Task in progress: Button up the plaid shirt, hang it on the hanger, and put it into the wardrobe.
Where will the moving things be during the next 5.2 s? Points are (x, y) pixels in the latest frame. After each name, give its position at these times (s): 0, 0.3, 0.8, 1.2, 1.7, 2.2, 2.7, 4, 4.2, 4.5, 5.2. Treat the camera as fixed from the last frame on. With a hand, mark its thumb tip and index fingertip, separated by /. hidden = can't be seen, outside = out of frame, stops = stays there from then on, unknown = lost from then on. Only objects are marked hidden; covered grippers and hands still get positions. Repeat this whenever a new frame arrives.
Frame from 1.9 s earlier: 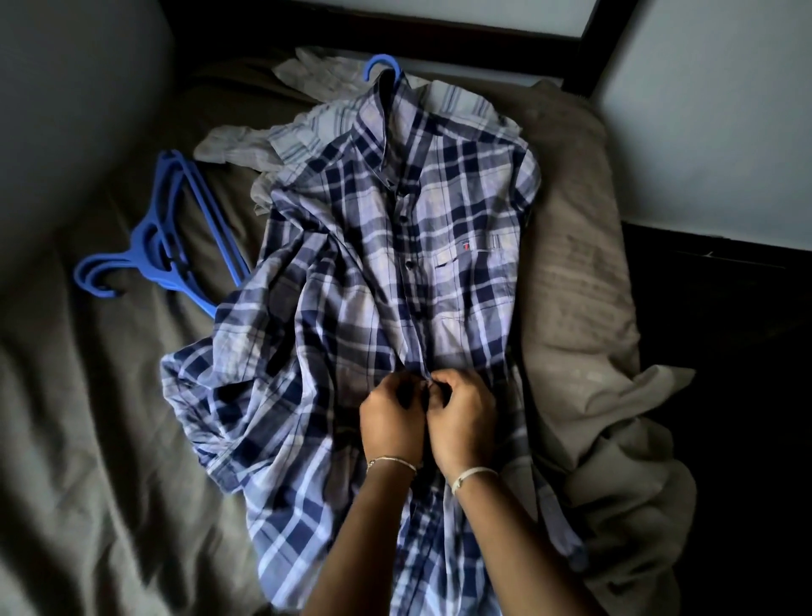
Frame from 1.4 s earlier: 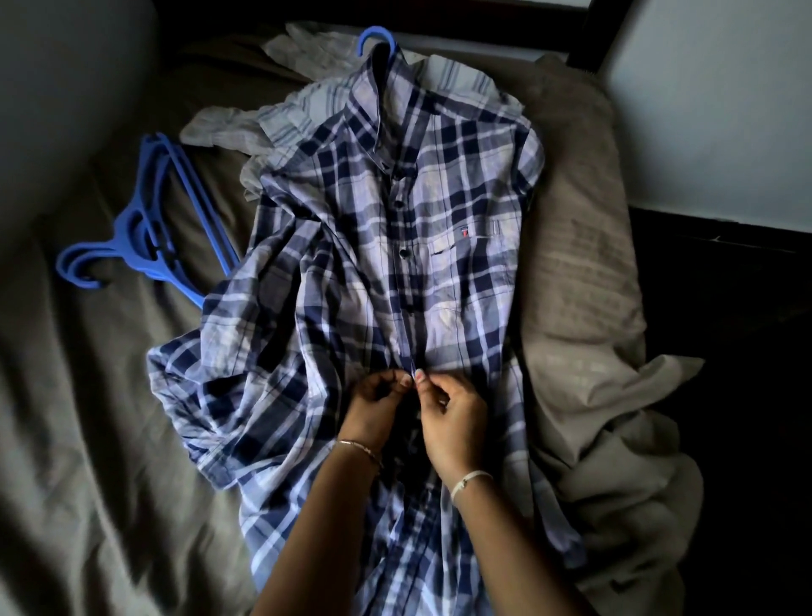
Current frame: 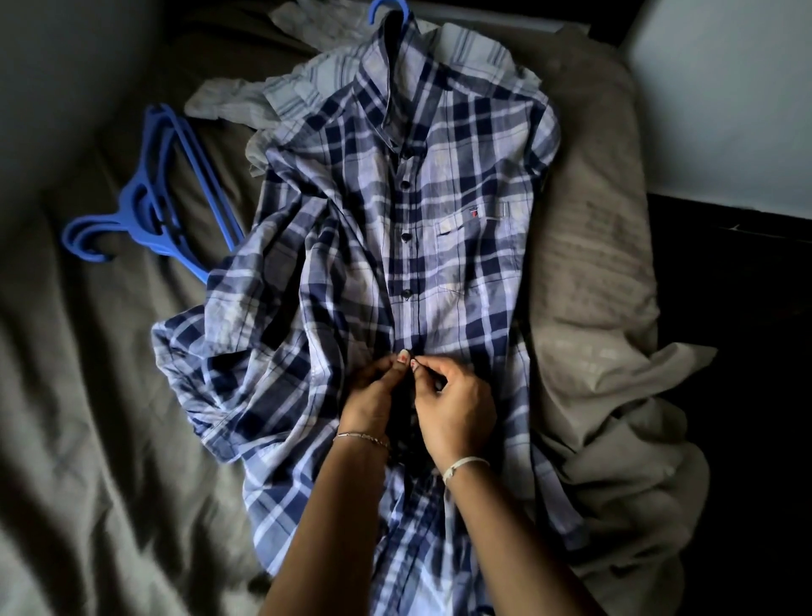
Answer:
blue and white plaid shirt: (387, 298) (388, 299) (388, 306) (391, 309) (400, 316) (408, 323) stops
left hand: (408, 361)/(414, 362) (405, 362)/(409, 362) (410, 362)/(409, 359) (407, 392)/(401, 381) (427, 443)/(418, 428) (447, 505)/(435, 482) (433, 481)/(419, 497) (441, 457)/(443, 458) (440, 437)/(436, 435) (435, 433)/(431, 431) (434, 444)/(441, 444)
right hand: (416, 362)/(417, 354) (419, 360)/(416, 355) (411, 353)/(414, 358) (428, 389)/(446, 379) (448, 429)/(448, 423) (413, 457)/(439, 455) (453, 454)/(465, 419) (458, 450)/(453, 444) (456, 449)/(452, 440) (446, 434)/(451, 437) (442, 437)/(439, 434)

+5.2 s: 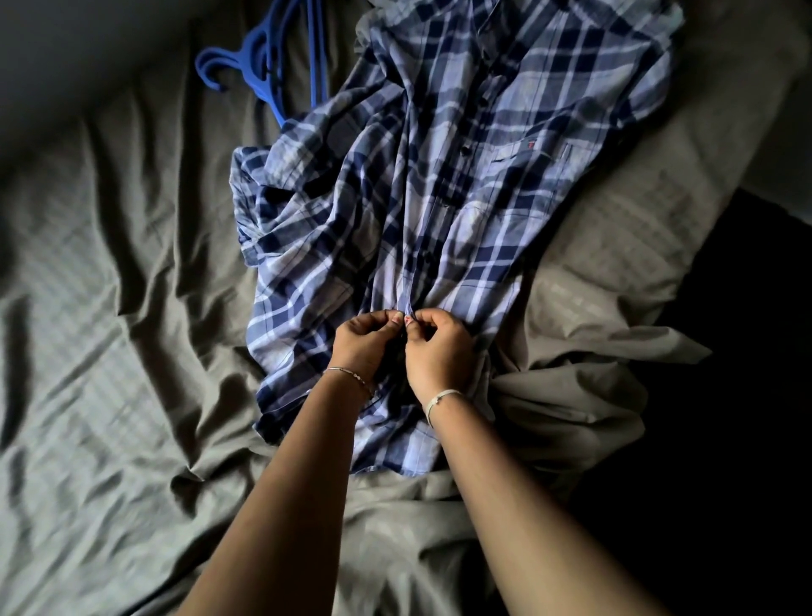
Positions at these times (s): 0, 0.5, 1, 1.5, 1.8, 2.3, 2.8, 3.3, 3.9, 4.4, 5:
blue and white plaid shirt: (422, 210) (423, 208) (422, 210) (422, 210) (424, 207) (426, 208) (426, 207) (427, 209) (419, 214) (417, 225) (414, 226)
left hand: (403, 320)/(407, 321) (400, 317)/(404, 320) (392, 325)/(399, 322) (398, 310)/(395, 331) (399, 321)/(397, 327) (402, 323)/(404, 325) (396, 322)/(390, 322) (370, 376)/(366, 369) (360, 368)/(356, 370) (391, 393)/(389, 390) (392, 391)/(392, 394)
right hand: (410, 317)/(410, 315) (418, 307)/(412, 313) (387, 311)/(390, 316) (395, 321)/(398, 320) (394, 325)/(395, 325) (414, 324)/(413, 322) (408, 326)/(406, 329) (384, 368)/(415, 357) (406, 362)/(409, 374) (398, 399)/(407, 395) (402, 405)/(401, 388)

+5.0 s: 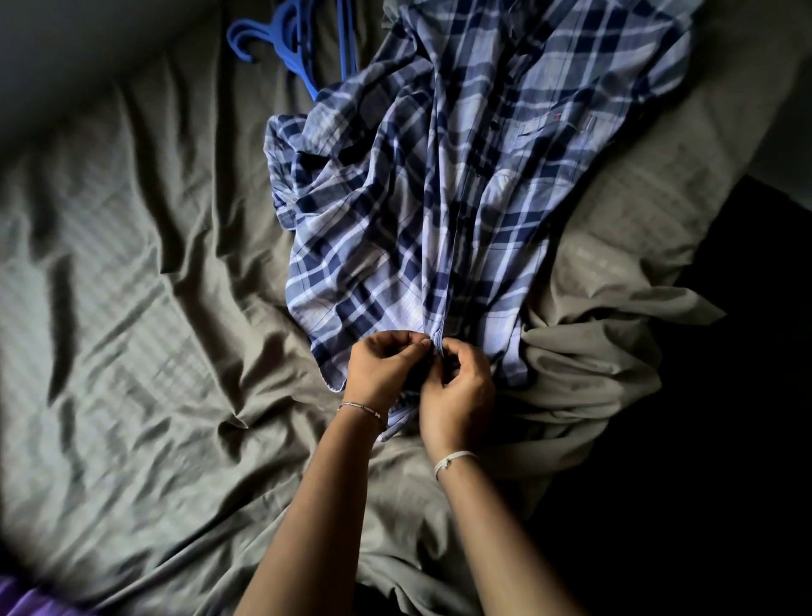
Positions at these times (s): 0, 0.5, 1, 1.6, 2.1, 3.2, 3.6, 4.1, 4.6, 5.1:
blue and white plaid shirt: (454, 185) (450, 186) (451, 185) (452, 183) (453, 183) (455, 187) (454, 188) (453, 182) (458, 171) (471, 146)
left hand: (429, 343)/(430, 345) (425, 343)/(425, 346) (418, 349)/(425, 346) (411, 349)/(419, 346) (417, 344)/(418, 347) (416, 345)/(414, 339) (413, 342)/(414, 339) (409, 323)/(411, 304) (442, 268)/(452, 255) (477, 231)/(489, 217)
right hand: (438, 356)/(438, 340) (437, 362)/(430, 343) (425, 359)/(421, 339) (416, 342)/(419, 339) (418, 357)/(418, 340) (423, 344)/(423, 344) (430, 340)/(427, 343) (431, 322)/(428, 321) (464, 280)/(462, 255) (497, 219)/(498, 194)

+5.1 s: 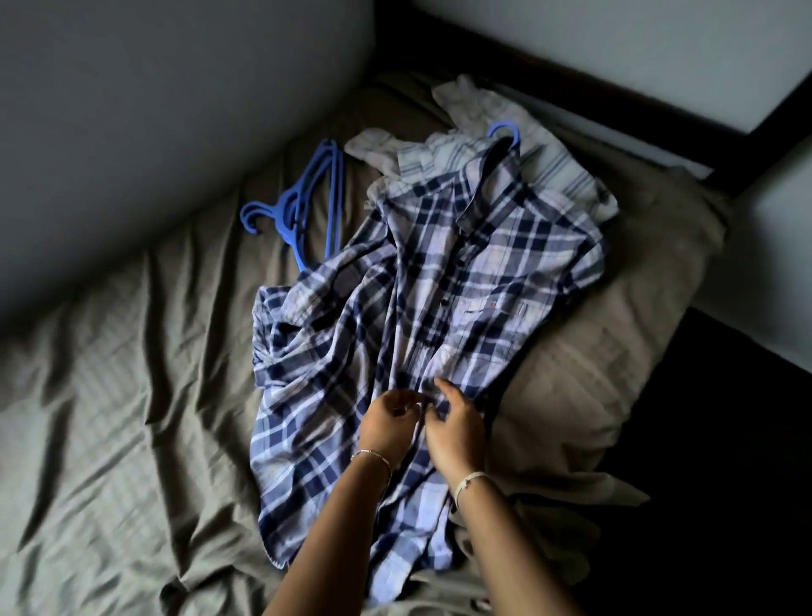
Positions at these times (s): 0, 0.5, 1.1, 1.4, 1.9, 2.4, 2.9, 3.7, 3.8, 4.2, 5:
blue and white plaid shirt: (412, 337) (431, 337) (443, 290) (457, 266) (452, 277) (438, 298) (440, 277) hidden hidden hidden hidden
blue plastic hanger: (514, 138) (514, 138) (514, 138) (517, 137) (508, 158) (518, 173) (474, 142) hidden hidden hidden hidden
left hand: (415, 408)/(425, 398) (440, 401)/(447, 386) (485, 224)/(481, 219) (513, 164)/(505, 173) (489, 190)/(488, 181) (473, 215)/(465, 213) (475, 142)/(459, 138) unknown
right hand: (430, 403)/(434, 377) (462, 412)/(462, 367) (550, 252)/(558, 231) (565, 206)/(561, 186) (531, 220)/(537, 204) (519, 244)/(531, 225) (523, 200)/(517, 196) unknown

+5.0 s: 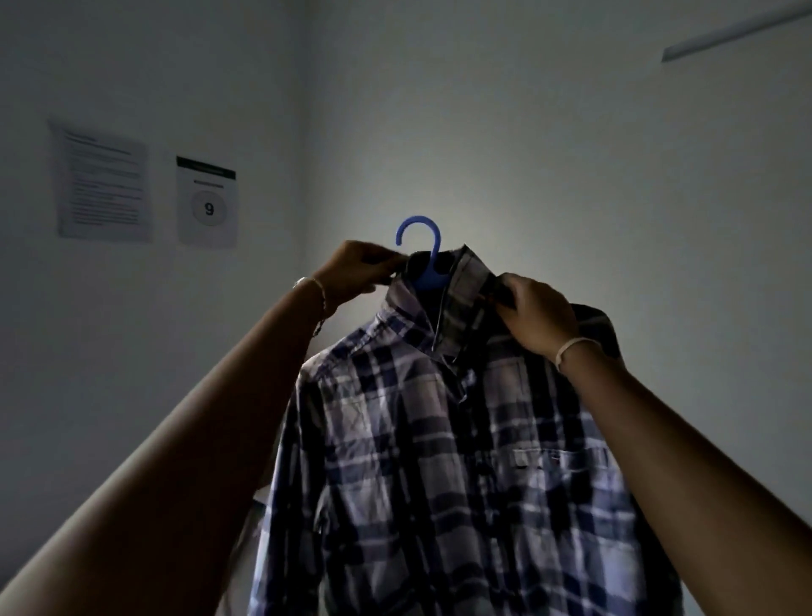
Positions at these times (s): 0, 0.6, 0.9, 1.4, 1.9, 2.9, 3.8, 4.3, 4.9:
blue and white plaid shirt: (469, 464) (464, 444) (473, 439) (476, 437) (466, 432) (404, 434) (414, 446) (421, 445) (409, 434)
blue plastic hanger: (431, 269) (468, 252) (487, 247) (500, 245) (462, 252) (416, 248) (423, 254) (436, 247) (426, 232)
left hand: (403, 262)/(403, 266) (337, 332)/(332, 321) (339, 313)/(343, 319) (352, 309)/(351, 305) (428, 258)/(428, 256) (420, 235)/(414, 237) (435, 242)/(427, 245) (374, 236)/(375, 250) (418, 330)/(415, 311)
right hand: (483, 295)/(495, 296) (506, 280)/(518, 289) (525, 277)/(533, 286) (527, 271)/(538, 282) (492, 272)/(517, 290) (488, 298)/(489, 305) (450, 258)/(455, 297) (453, 302)/(456, 294) (440, 244)/(450, 272)

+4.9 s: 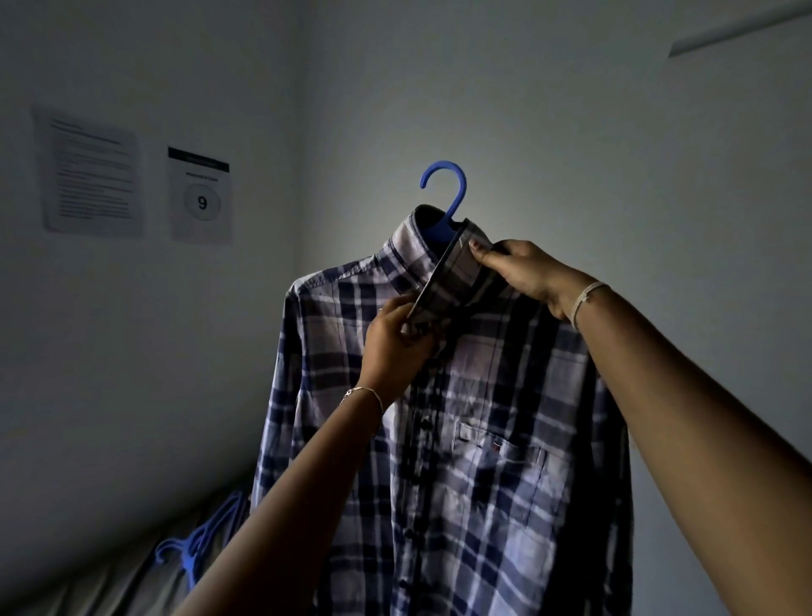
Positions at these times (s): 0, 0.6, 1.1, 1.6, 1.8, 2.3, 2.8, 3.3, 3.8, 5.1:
blue and white plaid shirt: (431, 438) (428, 434) (433, 434) (434, 475) (406, 491) (272, 536) (191, 602) outside outside hidden
blue plastic hanger: (444, 226) (434, 231) (443, 222) (425, 259) (397, 273) (267, 281) (251, 303) (255, 326) (226, 394) hidden
left hand: (440, 328)/(435, 308) (414, 287)/(405, 292) (440, 260)/(393, 223) (417, 290)/(394, 278) (388, 305)/(366, 289) (217, 327)/(206, 323) (179, 340)/(180, 341) (161, 365)/(187, 327) (47, 558)/(103, 435) unknown
right hand: (465, 237)/(471, 267) (454, 287)/(460, 271) (465, 256)/(493, 268) (456, 294)/(467, 290) (448, 323)/(456, 323) (329, 322)/(342, 312) (308, 363)/(331, 359) (320, 398)/(344, 376) (353, 519)/(414, 538) unknown

